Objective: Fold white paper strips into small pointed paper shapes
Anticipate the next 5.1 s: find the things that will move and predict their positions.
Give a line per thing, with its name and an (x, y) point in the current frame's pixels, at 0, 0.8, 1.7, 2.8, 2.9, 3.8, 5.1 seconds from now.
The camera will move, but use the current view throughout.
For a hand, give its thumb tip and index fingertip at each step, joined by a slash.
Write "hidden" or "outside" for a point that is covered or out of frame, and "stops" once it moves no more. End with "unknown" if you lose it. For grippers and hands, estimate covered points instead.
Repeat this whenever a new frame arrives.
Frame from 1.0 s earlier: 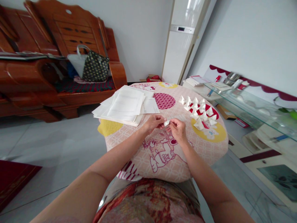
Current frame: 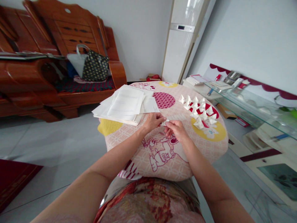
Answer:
left hand: (166, 119)/(162, 123) (167, 120)/(163, 123) (170, 118)/(161, 123) (168, 119)/(163, 123) (168, 120)/(164, 122) (163, 125)/(164, 125) (163, 123)/(164, 125)

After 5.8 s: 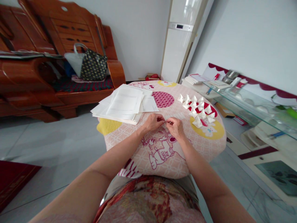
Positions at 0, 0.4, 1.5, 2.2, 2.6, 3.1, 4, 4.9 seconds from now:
left hand: (163, 122)/(163, 124) (163, 122)/(163, 123) (164, 121)/(164, 116) (164, 120)/(164, 114) (165, 122)/(164, 119) (166, 118)/(164, 116) stops
right hand: (167, 123)/(165, 125) (167, 123)/(166, 125) (168, 120)/(168, 119) (165, 122)/(163, 121) (164, 121)/(165, 124) (165, 121)/(164, 123) (163, 122)/(162, 117) (167, 122)/(165, 118)

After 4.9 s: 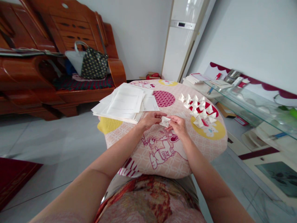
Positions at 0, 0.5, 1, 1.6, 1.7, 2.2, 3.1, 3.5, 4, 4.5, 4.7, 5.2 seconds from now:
small white folded paper boat: (165, 121) (165, 122) (166, 123) (167, 125) (167, 126) (165, 127) (166, 127) (164, 126) stops
left hand: (162, 122)/(167, 116) (162, 121)/(166, 117) (166, 124)/(169, 118) (166, 124)/(163, 124) (165, 125)/(162, 125) (163, 126)/(162, 127) (164, 124)/(165, 125) (160, 123)/(161, 124) (159, 123)/(160, 125) (160, 125)/(160, 125) (160, 126)/(161, 126) (164, 123)/(160, 125)
right hand: (168, 122)/(166, 118) (168, 122)/(166, 119) (169, 122)/(167, 120) (170, 122)/(169, 119) (171, 122)/(170, 120) (167, 124)/(165, 126) (170, 123)/(169, 126) (172, 124)/(169, 124) (166, 125)/(166, 127) (164, 126)/(162, 128) stops

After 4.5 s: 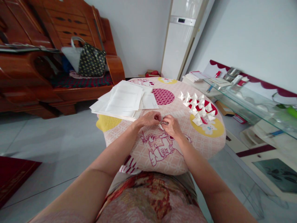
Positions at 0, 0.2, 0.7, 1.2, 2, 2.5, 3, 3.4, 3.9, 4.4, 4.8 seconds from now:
left hand: (159, 123)/(159, 123) (159, 124)/(160, 124) (163, 121)/(159, 123) (158, 124)/(160, 124) (158, 122)/(161, 120) (159, 121)/(163, 117) (163, 124)/(164, 124) (160, 122)/(162, 122) stops
right hand: (163, 124)/(161, 126) (162, 124)/(161, 126) (164, 124)/(162, 127) (165, 124)/(163, 128) (164, 124)/(163, 127) (164, 125)/(163, 125) (167, 123)/(166, 122) (170, 123)/(167, 121) stops

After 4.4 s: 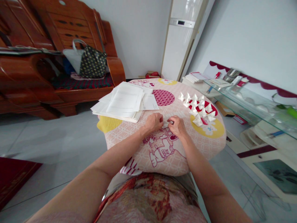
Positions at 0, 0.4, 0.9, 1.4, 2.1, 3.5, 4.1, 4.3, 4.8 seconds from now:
small white folded paper boat: (166, 125) (165, 125) (165, 122) (209, 119) (209, 119) (208, 124) stops
white rectangular paper strip: (150, 103) (150, 103) (150, 103) (150, 103) (150, 103) (169, 117) (165, 118) stops
left hand: (160, 122)/(161, 123) (159, 122)/(160, 123) (162, 118)/(163, 117) (158, 115)/(159, 113) (156, 117)/(159, 116) (160, 120)/(156, 123) (156, 118)/(156, 111) (156, 117)/(155, 110) (155, 117)/(154, 109)
right hand: (171, 124)/(167, 123) (170, 124)/(166, 123) (171, 122)/(169, 124) (210, 118)/(206, 116) (203, 118)/(201, 118) (178, 122)/(178, 124) (174, 122)/(174, 114) (174, 120)/(172, 117) (173, 118)/(171, 118)

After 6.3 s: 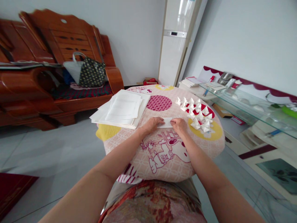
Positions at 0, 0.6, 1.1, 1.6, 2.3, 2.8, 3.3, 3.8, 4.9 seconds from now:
left hand: (157, 126)/(165, 124) (163, 127)/(167, 124) (163, 127)/(166, 123) (163, 127)/(165, 122) (154, 128)/(161, 122) (157, 129)/(164, 126) (162, 126)/(160, 128) (161, 129)/(163, 130) (160, 123)/(159, 117)
right hand: (171, 122)/(169, 122) (167, 125)/(164, 126) (172, 128)/(169, 127) (170, 126)/(169, 126) (169, 127)/(168, 127) (170, 127)/(169, 127) (165, 128)/(164, 128) (171, 129)/(169, 130) (171, 125)/(171, 123)

